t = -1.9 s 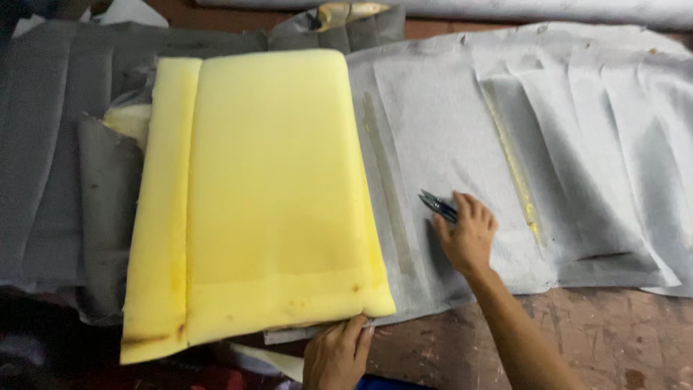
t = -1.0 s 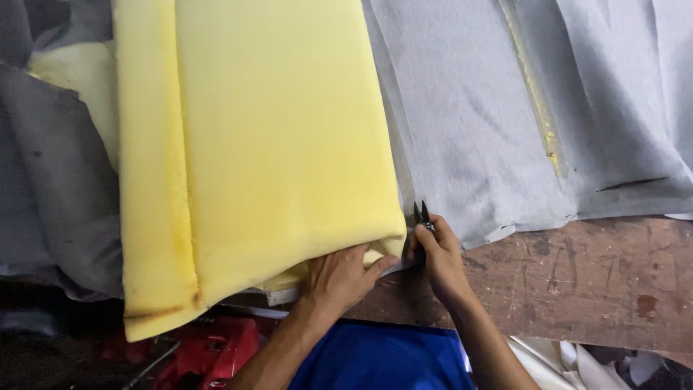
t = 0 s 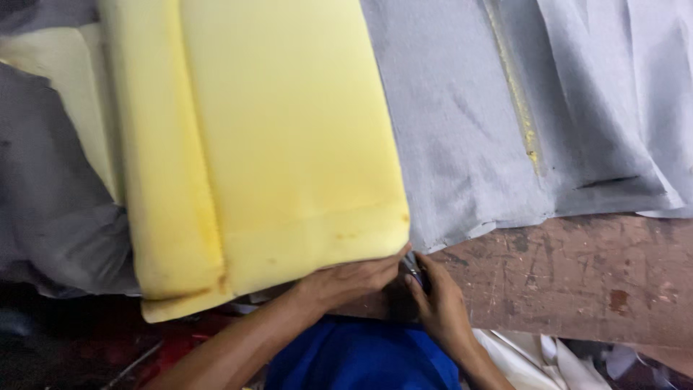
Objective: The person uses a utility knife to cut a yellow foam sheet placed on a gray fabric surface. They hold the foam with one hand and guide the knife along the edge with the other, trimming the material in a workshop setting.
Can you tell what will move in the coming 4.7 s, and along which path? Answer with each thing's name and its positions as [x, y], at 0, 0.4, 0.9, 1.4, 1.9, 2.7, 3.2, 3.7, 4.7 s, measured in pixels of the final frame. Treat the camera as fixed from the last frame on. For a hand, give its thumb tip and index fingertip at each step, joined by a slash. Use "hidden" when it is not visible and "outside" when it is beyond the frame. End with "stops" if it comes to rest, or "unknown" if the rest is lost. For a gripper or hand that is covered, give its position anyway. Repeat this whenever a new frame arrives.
yellow foam sheet: [254, 103] [258, 104] [255, 111] [257, 111] [254, 110] [252, 113] [250, 116] [245, 116] [237, 117]
small black thread snips: [417, 272] [413, 278] [406, 272] [399, 269] [398, 270] [398, 266] [398, 270] [391, 260] [387, 262]
left hand: [385, 265]/[394, 249] [378, 260]/[377, 246] [375, 258]/[376, 252] [381, 250]/[380, 249] [371, 256]/[383, 251] [385, 252]/[386, 248] [380, 246]/[381, 242] [375, 243]/[378, 239] [361, 240]/[361, 237]
right hand: [411, 278]/[416, 255] [409, 288]/[416, 260] [401, 278]/[404, 253] [396, 276]/[397, 256] [396, 277]/[394, 260] [396, 275]/[398, 256] [395, 273]/[396, 260] [386, 267]/[394, 246] [381, 268]/[392, 248]

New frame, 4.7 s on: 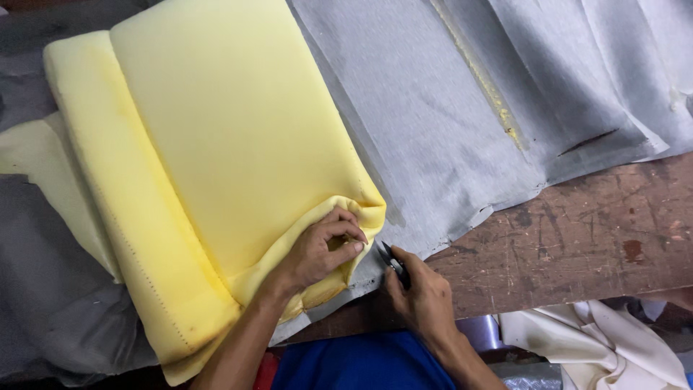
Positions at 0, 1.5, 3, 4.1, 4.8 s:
yellow foam sheet: [214, 157] [195, 175] [190, 184] [186, 180] [202, 163]
small black thread snips: [394, 264] [390, 249] [383, 257] [369, 248] [385, 232]
left hand: [362, 248]/[362, 245] [335, 280]/[334, 266] [377, 278]/[354, 228] [352, 270]/[351, 247] [360, 259]/[353, 241]
right hand: [389, 272]/[396, 249] [383, 255]/[395, 232] [393, 250]/[377, 262] [376, 241]/[366, 253] [375, 210]/[376, 224]

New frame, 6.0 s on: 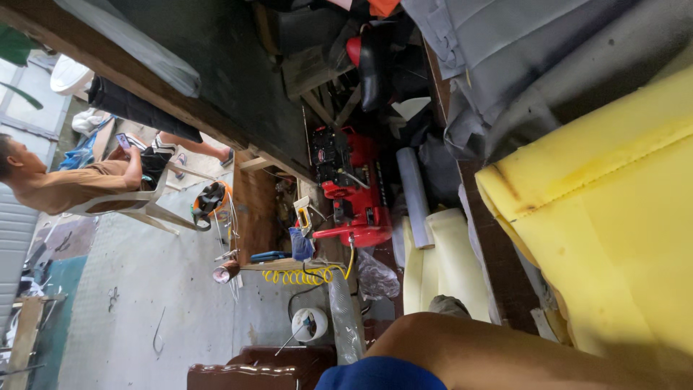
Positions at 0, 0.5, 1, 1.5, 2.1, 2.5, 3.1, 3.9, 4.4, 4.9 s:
right hand: [665, 347]/[646, 350] outside outside outside outside outside outside outside outside outside

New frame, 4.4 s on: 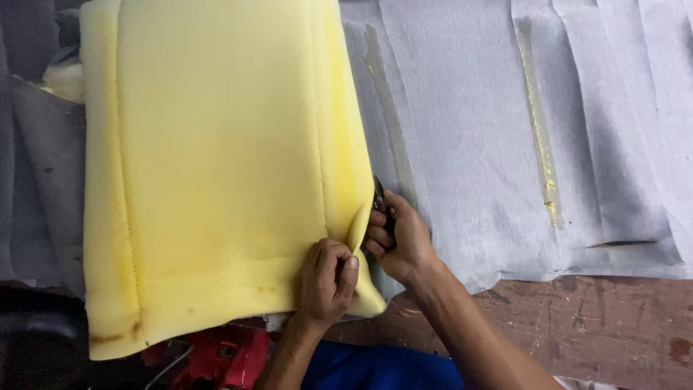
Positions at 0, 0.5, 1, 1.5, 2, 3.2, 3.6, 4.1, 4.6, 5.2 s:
small black thread snips: [381, 202] [383, 200] [379, 202] [376, 197] [375, 188] [372, 194] [375, 184] [374, 194] [381, 184] [379, 185]
left hand: [352, 256]/[347, 256] [333, 244]/[332, 247] [324, 245]/[323, 248] [325, 249]/[326, 252] [329, 252]/[329, 256] [349, 179]/[347, 165] [347, 182]/[346, 167] [350, 181]/[349, 168] stops
right hand: [388, 194]/[380, 209] [390, 194]/[375, 206] [388, 196]/[371, 206] [383, 190]/[370, 200] [383, 181]/[370, 195] [383, 186]/[369, 204] [368, 192]/[385, 164] [375, 211]/[384, 178] [380, 204]/[397, 168] [378, 202]/[390, 173]

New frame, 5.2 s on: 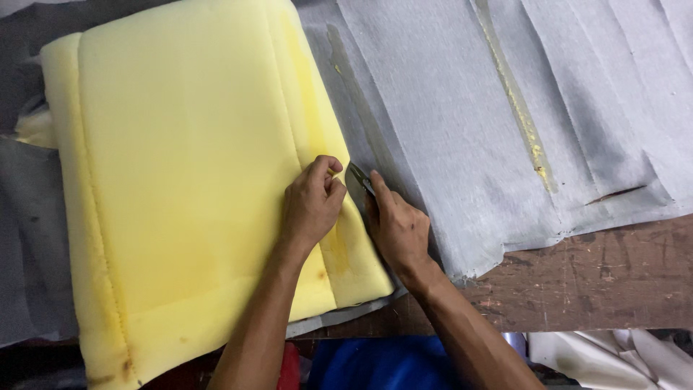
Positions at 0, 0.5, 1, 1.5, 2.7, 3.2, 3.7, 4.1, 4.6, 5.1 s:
small black thread snips: [364, 182] [364, 178] [361, 180] [360, 176] [357, 169] [356, 165] [356, 164] [358, 170] [356, 162] [353, 156]
left hand: [337, 180]/[335, 168] [338, 180]/[335, 168] [338, 179]/[335, 168] [339, 179]/[335, 167] [340, 184]/[336, 173] [336, 186]/[332, 179] [329, 184]/[322, 173] [313, 184]/[301, 168] [315, 186]/[305, 171] [317, 188]/[306, 173]
right hand: [367, 199]/[373, 168] [367, 192]/[368, 164] [363, 190]/[366, 166] [358, 188]/[365, 163] [353, 177]/[362, 155] [351, 173]/[361, 150] [353, 171]/[362, 150] [353, 179]/[363, 156] [351, 171]/[363, 147] [349, 161]/[357, 142]

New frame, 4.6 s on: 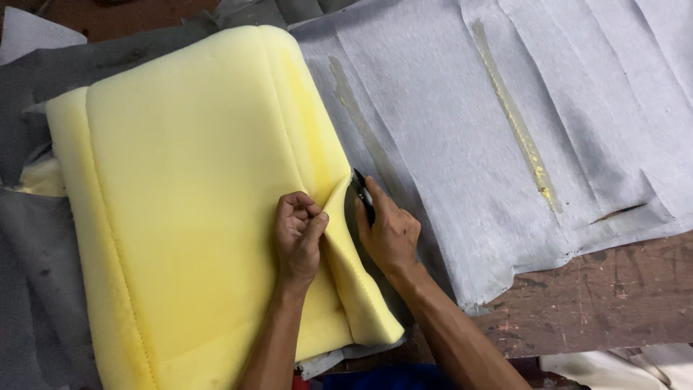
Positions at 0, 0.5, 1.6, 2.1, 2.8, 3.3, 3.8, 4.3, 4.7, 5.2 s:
small black thread snips: [363, 192] [359, 185] [362, 184] [359, 180] [352, 169] [352, 171] [353, 171] [345, 153] [348, 154] [340, 140]
left hand: [323, 216]/[312, 201] [324, 218]/[313, 204] [308, 217]/[295, 198] [310, 219]/[299, 201] [316, 223]/[307, 207] [315, 223]/[304, 206] [301, 225]/[291, 208] [308, 225]/[298, 211] [300, 226]/[291, 210] [305, 228]/[296, 217]
right hand: [358, 200]/[369, 177] [355, 190]/[362, 171] [360, 193]/[368, 170] [355, 191]/[364, 168] [348, 180]/[357, 156] [350, 181]/[358, 158] [350, 181]/[359, 159] [342, 164]/[350, 141] [344, 164]/[354, 142] [340, 154]/[346, 130]

